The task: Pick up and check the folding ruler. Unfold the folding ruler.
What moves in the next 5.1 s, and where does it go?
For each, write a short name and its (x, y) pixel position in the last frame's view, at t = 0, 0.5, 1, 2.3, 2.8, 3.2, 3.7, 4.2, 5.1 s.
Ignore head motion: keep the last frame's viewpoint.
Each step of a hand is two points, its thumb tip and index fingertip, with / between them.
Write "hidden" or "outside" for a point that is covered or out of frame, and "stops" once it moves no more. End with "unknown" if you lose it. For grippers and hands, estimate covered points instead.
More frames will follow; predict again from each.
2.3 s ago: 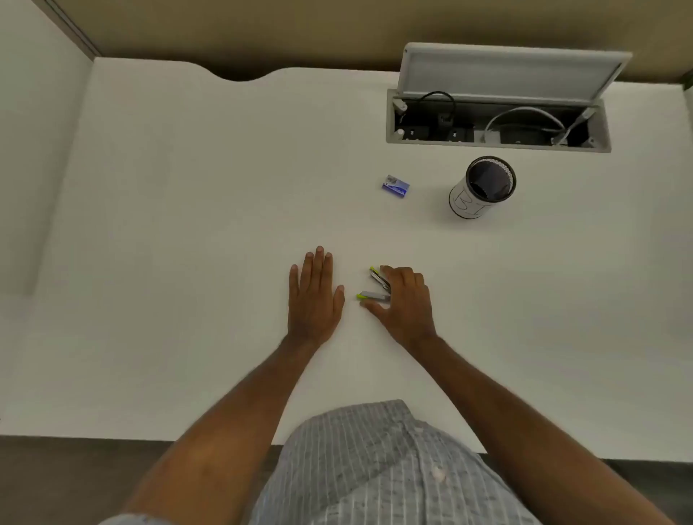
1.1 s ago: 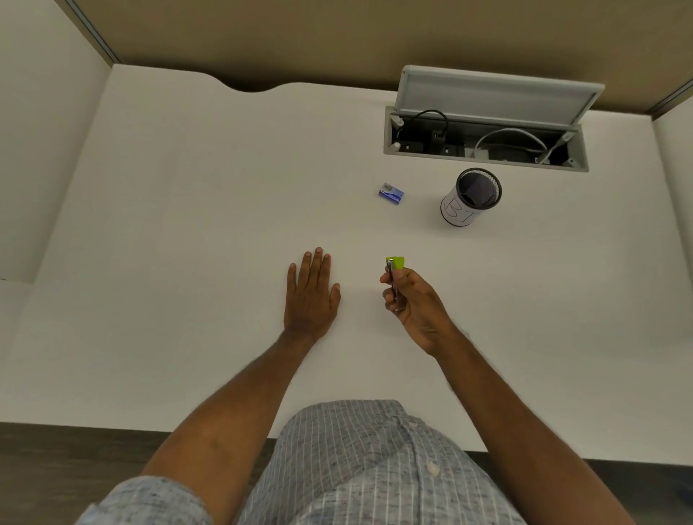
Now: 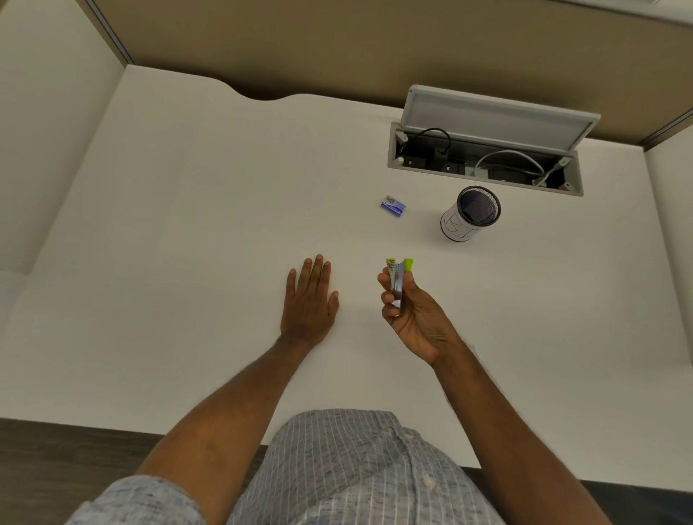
metal stapler with green tips: (398, 285) (396, 285) (395, 284) (391, 295) (391, 297) (384, 302) (378, 298) (369, 303) (369, 328)
left hand: (331, 293)/(323, 266) (331, 293)/(323, 265) (330, 293)/(322, 265) (380, 272)/(403, 278) (384, 269)/(404, 274) unknown
right hand: (405, 275)/(383, 272) (404, 274)/(383, 271) (404, 273)/(382, 271) (393, 281)/(396, 264) (388, 272)/(397, 266) (378, 277)/(379, 261) (376, 280)/(373, 271) (399, 302)/(382, 311) (381, 306)/(381, 300)

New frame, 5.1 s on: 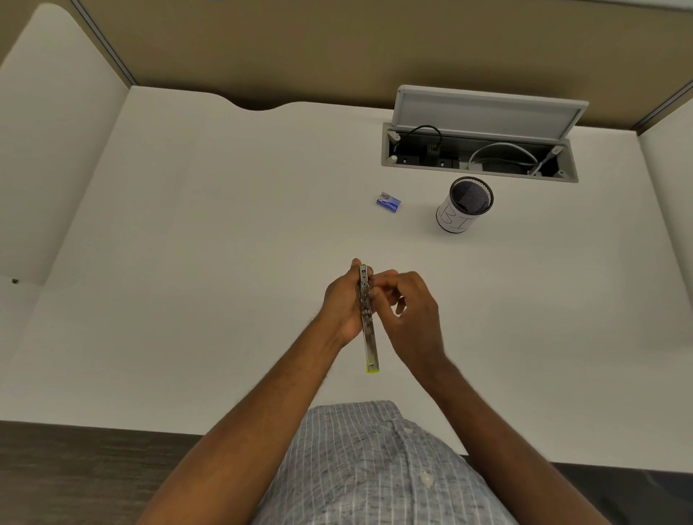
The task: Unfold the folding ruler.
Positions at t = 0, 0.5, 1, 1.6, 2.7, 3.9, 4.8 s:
metal stapler with green tips: (367, 316) (362, 322) (350, 315) (346, 309) (365, 276) (390, 262) (391, 260)
left hand: (360, 264)/(377, 278) (357, 270)/(376, 281) (344, 263)/(360, 274) (348, 269)/(363, 282) (365, 284)/(357, 296) (379, 275)/(370, 285) (379, 274)/(371, 284)
right hand: (377, 293)/(377, 287) (365, 287)/(362, 280) (355, 314)/(357, 309) (358, 304)/(354, 298) (369, 289)/(357, 281) (383, 284)/(374, 276) (383, 295)/(381, 284)

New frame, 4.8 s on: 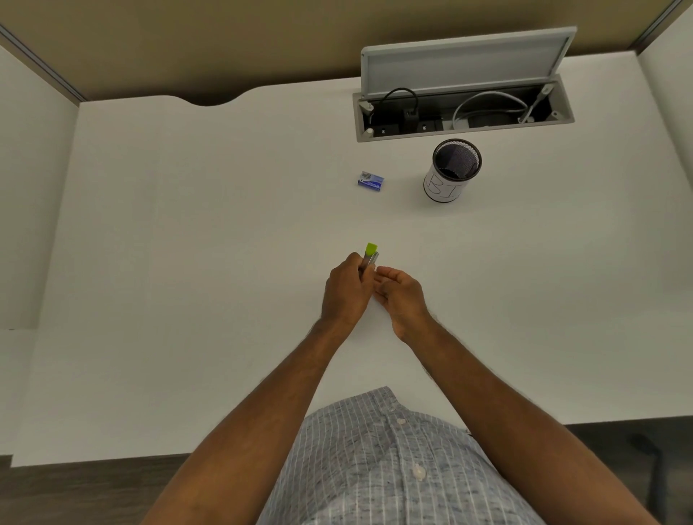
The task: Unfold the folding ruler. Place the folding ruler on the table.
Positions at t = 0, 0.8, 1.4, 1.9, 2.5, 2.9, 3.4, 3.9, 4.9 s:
metal stapler with green tips: (368, 260) (345, 297) (342, 299) (334, 303) stops
left hand: (370, 263)/(363, 274) (344, 266)/(358, 280) (339, 270)/(359, 279) (333, 279)/(342, 280) (320, 271)/(325, 272) (328, 265)/(320, 257) (360, 278)/(329, 248) (366, 270)/(339, 237) (360, 258)/(352, 240)
right hand: (378, 283)/(375, 271) (384, 281)/(371, 272) (362, 284)/(355, 275) (344, 294)/(336, 290) (343, 289)/(337, 287) (378, 280)/(374, 265) (378, 278)/(376, 273) (401, 260)/(398, 256) (390, 259)/(390, 260)

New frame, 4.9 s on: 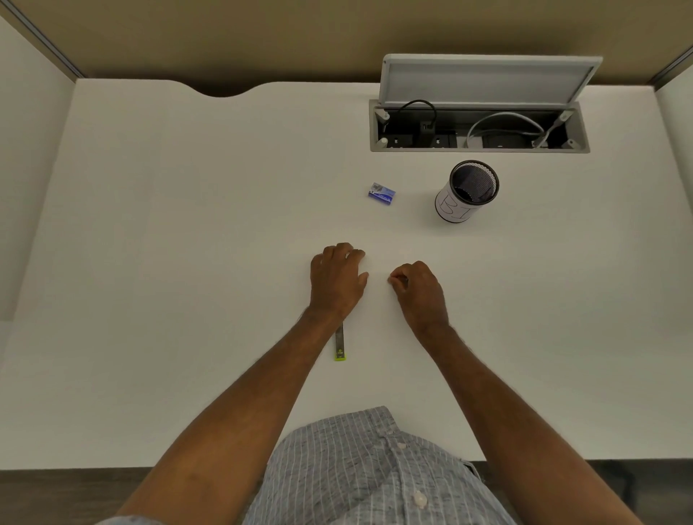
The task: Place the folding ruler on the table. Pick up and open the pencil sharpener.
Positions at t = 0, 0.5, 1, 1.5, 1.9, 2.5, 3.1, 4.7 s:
left hand: (365, 274)/(358, 254) (361, 267)/(360, 268) (360, 259)/(358, 265) (361, 258)/(358, 263) (392, 261)/(390, 264) (404, 258)/(398, 260) (430, 239)/(427, 237) (470, 201)/(451, 168)
right hand: (396, 277)/(395, 278) (397, 278)/(395, 284) (396, 281)/(396, 282) (395, 280)/(397, 281) (402, 266)/(397, 264) (409, 261)/(402, 258) (442, 246)/(431, 245) (475, 181)/(466, 182)

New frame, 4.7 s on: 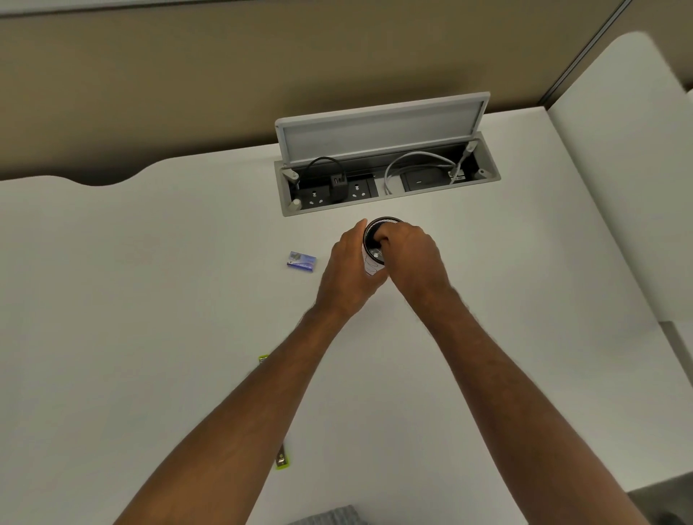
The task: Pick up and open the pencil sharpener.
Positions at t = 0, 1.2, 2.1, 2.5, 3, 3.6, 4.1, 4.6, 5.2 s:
small blue staple box: (301, 261) (301, 261) (290, 308) (283, 331) (281, 337) (283, 351) (283, 351) (275, 349) (287, 344)
short silver strip of staples: hidden hidden hidden hidden hidden hidden hidden (328, 357) (340, 367)
left hand: (388, 262)/(364, 229) (289, 298)/(271, 272) (266, 300)/(287, 289) (261, 325)/(283, 310) (258, 325)/(287, 313) (264, 330)/(291, 326) (266, 331)/(292, 328) (264, 337)/(288, 327) (279, 330)/(297, 331)
right hand: (387, 242)/(381, 241) (309, 275)/(317, 254) (290, 331)/(299, 315) (293, 349)/(295, 339) (295, 357)/(296, 348) (281, 344)/(278, 325) (290, 341)/(292, 330) (334, 362)/(327, 356) (322, 334)/(318, 328)

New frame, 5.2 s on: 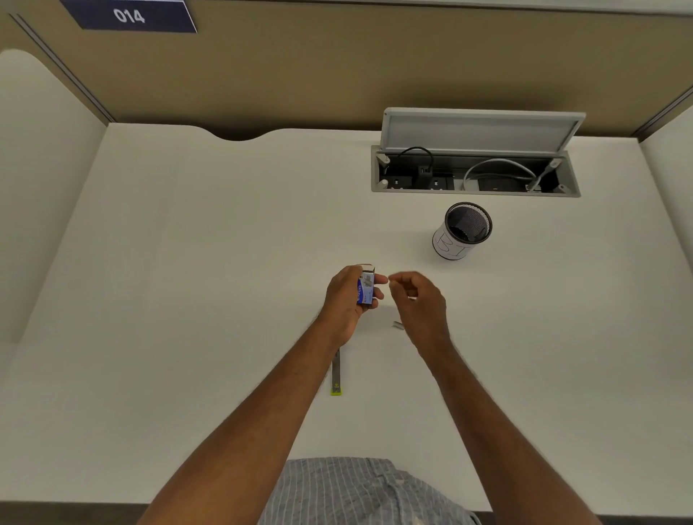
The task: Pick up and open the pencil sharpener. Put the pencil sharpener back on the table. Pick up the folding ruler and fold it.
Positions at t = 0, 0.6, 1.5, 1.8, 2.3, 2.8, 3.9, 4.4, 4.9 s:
metal stapler with green tips: (336, 367) (336, 367) (336, 367) (336, 367) (336, 367) (336, 367) (336, 367) (336, 367) (342, 331)
small blue staple box: (366, 287) (372, 290) (386, 255) (384, 238) stops
short silver strip of staples: (398, 326) (398, 326) (398, 326) (398, 326) (398, 326) (398, 326) (337, 338) (337, 335) (342, 320)
left hand: (362, 274)/(377, 278) (369, 275)/(382, 278) (349, 257)/(350, 251) (349, 265)/(340, 244) (347, 266)/(340, 244) (327, 284)/(327, 272) (316, 331)/(320, 313) (318, 324)/(325, 318) (336, 308)/(356, 316)
right hand: (398, 284)/(394, 279) (387, 274)/(380, 268) (373, 262)/(394, 247) (372, 241)/(394, 234) (380, 244)/(399, 235) (391, 327)/(393, 309) (342, 348)/(334, 337) (339, 342)/(335, 337) (347, 327)/(341, 318)

